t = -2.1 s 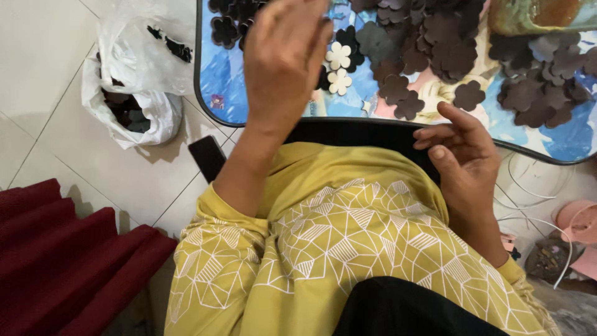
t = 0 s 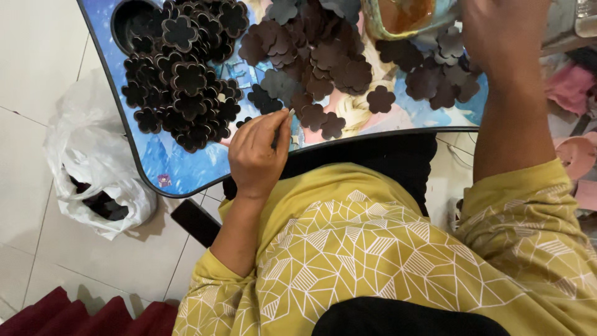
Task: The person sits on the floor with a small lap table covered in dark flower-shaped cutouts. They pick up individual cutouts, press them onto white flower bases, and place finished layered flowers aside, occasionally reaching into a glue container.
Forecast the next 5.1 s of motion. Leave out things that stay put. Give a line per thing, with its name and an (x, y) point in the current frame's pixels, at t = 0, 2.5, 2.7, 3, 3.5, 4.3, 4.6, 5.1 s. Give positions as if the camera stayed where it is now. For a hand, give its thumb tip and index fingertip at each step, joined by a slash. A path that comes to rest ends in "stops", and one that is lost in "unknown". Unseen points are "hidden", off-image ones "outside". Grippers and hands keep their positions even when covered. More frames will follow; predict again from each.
translucent glue container: (409, 17) (526, 38) (533, 34) outside outside outside stops
small black flower cutout with white back: (291, 113) hidden hidden hidden hidden hidden (292, 12) (336, 12)
right hand: outside (569, 66)/outside (578, 58)/outside (531, 4)/outside outside outside outside (376, 17)/outside

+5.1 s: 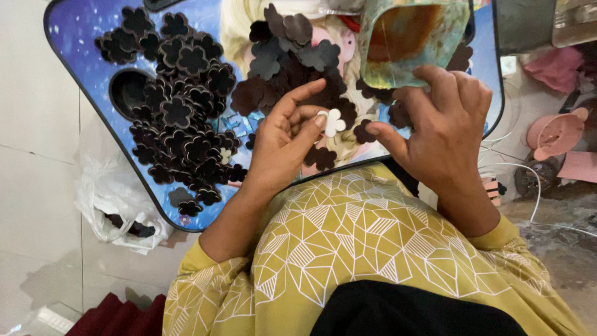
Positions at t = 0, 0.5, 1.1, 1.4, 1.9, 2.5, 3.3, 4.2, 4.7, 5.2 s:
small black flower cutout with white back: (331, 122) (344, 119) (360, 129) (359, 129) (357, 130) (374, 121) (395, 113) (373, 119) (341, 135) (334, 142)
brown flower cutout: hidden hidden hidden hidden hidden hidden (311, 119) (293, 109) (314, 128) (329, 141)
left hand: (321, 120)/(319, 84) (332, 124)/(329, 88) (345, 134)/(345, 92) (344, 133)/(344, 92) (341, 132)/(341, 91) (320, 130)/(317, 98) (309, 122)/(301, 110) (288, 112)/(300, 98) (296, 118)/(316, 112) (319, 136)/(334, 124)
right hand: (363, 127)/(401, 95) (367, 139)/(394, 108) (386, 144)/(368, 131) (383, 146)/(362, 132) (405, 145)/(393, 134) (388, 120)/(416, 85) (405, 118)/(434, 87) (385, 120)/(409, 86) (352, 134)/(361, 93) (345, 138)/(346, 95)

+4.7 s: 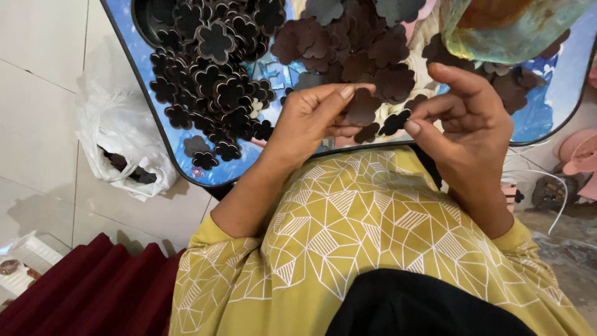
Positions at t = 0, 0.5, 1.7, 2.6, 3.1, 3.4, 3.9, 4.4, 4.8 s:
small black flower cutout with white back: (396, 122) (383, 128) (379, 129) (376, 126) (375, 122) (376, 123) (379, 120) (385, 118) (385, 119)
brown flower cutout: (362, 106) (377, 126) (376, 128) (376, 127) (375, 123) (376, 124) (379, 120) (385, 119) (384, 120)
left hand: (345, 90)/(368, 88) (366, 118)/(385, 106) (362, 111)/(386, 111) (373, 133)/(377, 88) (371, 129)/(370, 77) (372, 129)/(371, 79) (376, 128)/(373, 74) (379, 121)/(368, 64) (380, 123)/(369, 64)
right hand: (410, 123)/(436, 75) (400, 127)/(416, 75) (394, 125)/(411, 69) (391, 127)/(409, 71) (402, 123)/(430, 61) (392, 129)/(417, 66) (395, 124)/(417, 68) (399, 118)/(416, 66) (399, 118)/(414, 67)

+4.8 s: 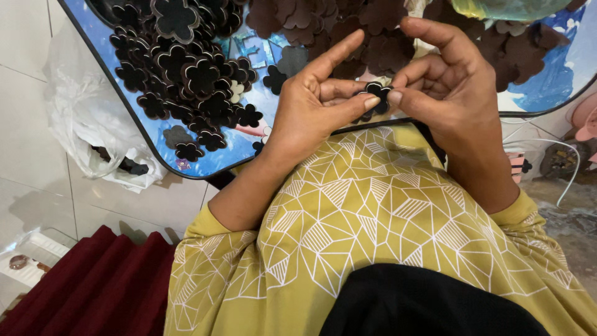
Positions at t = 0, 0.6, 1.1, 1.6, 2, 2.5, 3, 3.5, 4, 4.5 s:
small black flower cutout with white back: (377, 96) (377, 96) (377, 90) (380, 88) (386, 91) (387, 82) (377, 86) (353, 90) (205, 78) hidden
brown flower cutout: (377, 97) (377, 97) (377, 91) (380, 89) (386, 92) (387, 83) (377, 87) (353, 91) (206, 79) hidden
left hand: (371, 101)/(357, 32) (369, 100)/(359, 34) (371, 105)/(355, 29) (368, 95)/(346, 23) (370, 99)/(354, 21) (368, 96)/(351, 27) (368, 104)/(355, 33) (334, 94)/(325, 29) (200, 84)/(153, 29) (241, 78)/(229, 57)
right hand: (393, 94)/(410, 33) (392, 95)/(410, 33) (402, 87)/(419, 22) (396, 95)/(418, 23) (399, 88)/(409, 28) (395, 78)/(420, 17) (387, 87)/(411, 24) (350, 109)/(381, 13) (317, 140)/(348, 23) (405, 94)/(419, 57)

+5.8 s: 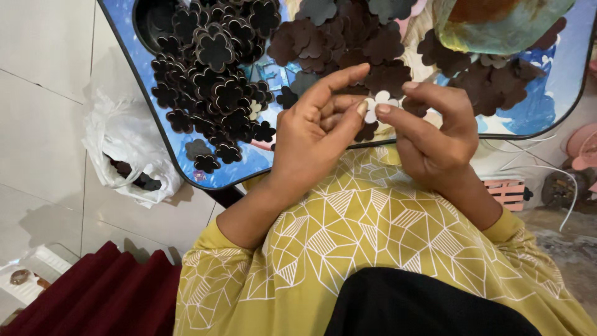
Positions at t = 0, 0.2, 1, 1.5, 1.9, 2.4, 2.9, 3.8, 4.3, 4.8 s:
small black flower cutout with white back: (380, 106) (374, 108) (373, 126) (338, 112) (333, 104) (331, 96) (326, 92) (361, 98) (359, 106) (354, 118)
left hand: (359, 109)/(360, 68) (356, 110)/(355, 68) (356, 122)/(355, 84) (330, 115)/(322, 72) (326, 105)/(321, 68) (322, 95)/(320, 65) (315, 92)/(313, 61) (344, 100)/(346, 60) (341, 103)/(342, 66) (336, 114)/(342, 80)
right hand: (403, 115)/(381, 107) (400, 118)/(379, 110) (414, 115)/(424, 101) (458, 83)/(501, 46) (441, 70)/(493, 29) (422, 61)/(480, 1) (414, 73)/(478, 19) (379, 122)/(361, 100) (394, 122)/(381, 106) (367, 110)/(376, 69)

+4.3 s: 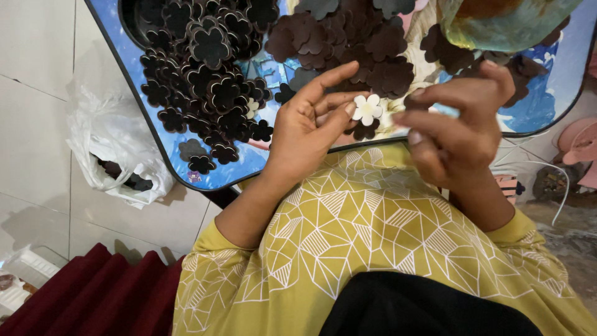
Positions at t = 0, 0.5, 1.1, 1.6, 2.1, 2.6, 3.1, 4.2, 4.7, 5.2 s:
small black flower cutout with white back: (368, 109) (360, 121) (365, 108) (362, 126) (365, 139) (403, 116) (369, 130) (353, 135) stops
brown flower cutout: hidden hidden hidden hidden hidden hidden (354, 121) (351, 133) stops
left hand: (351, 107)/(352, 66) (344, 118)/(351, 82) (309, 110)/(300, 75) (342, 124)/(348, 99) (349, 127)/(354, 101) (347, 63)/(342, 29) (338, 119)/(340, 91) (334, 126)/(339, 95) (343, 138)/(337, 94) (342, 132)/(334, 89)
right hand: (408, 128)/(395, 112) (377, 114)/(388, 71) (385, 104)/(410, 69) (390, 123)/(420, 81) (382, 135)/(418, 111) (425, 119)/(469, 77) (391, 128)/(410, 83) (372, 132)/(386, 86) (369, 130)/(383, 87) (378, 127)/(384, 86)

